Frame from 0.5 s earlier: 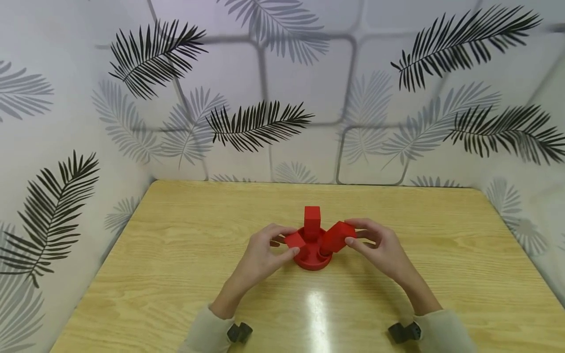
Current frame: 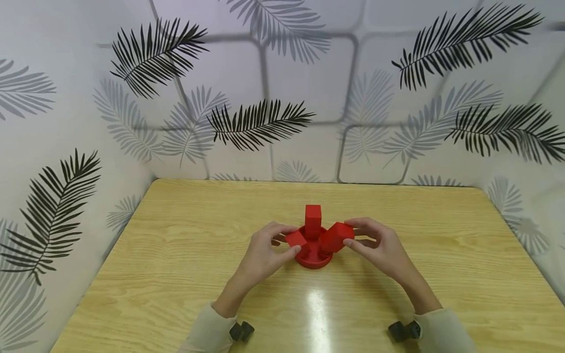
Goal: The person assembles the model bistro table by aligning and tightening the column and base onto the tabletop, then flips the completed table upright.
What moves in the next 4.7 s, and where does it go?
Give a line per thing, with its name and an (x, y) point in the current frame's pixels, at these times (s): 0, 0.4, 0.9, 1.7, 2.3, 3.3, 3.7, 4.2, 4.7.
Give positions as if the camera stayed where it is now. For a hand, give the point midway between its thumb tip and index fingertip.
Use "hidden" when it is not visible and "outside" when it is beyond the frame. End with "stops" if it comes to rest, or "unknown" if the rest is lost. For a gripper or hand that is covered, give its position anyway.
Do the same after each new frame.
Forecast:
red block-shaped table leg: (335, 237) (334, 236) (333, 236) (331, 241) (326, 243) (322, 241) (320, 238) (322, 236) (326, 236)
right hand: (341, 229) (339, 229) (337, 232) (330, 235) (328, 236) (318, 234) (322, 230) (319, 227) (329, 225)

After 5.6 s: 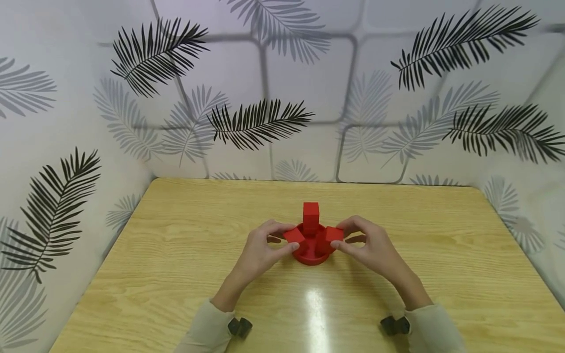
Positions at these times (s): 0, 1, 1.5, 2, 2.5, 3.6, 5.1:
red round model table: (311, 246) (311, 245) (310, 245) (310, 245) (312, 245) (310, 236) (313, 228)
red block-shaped table leg: (331, 238) (332, 238) (332, 239) (330, 240) (330, 241) (328, 218) hidden
left hand: (298, 232) (298, 233) (298, 234) (300, 232) (304, 236) (300, 227) (295, 215)
right hand: (331, 233) (327, 232) (326, 233) (322, 235) (319, 237) (323, 230) (329, 218)

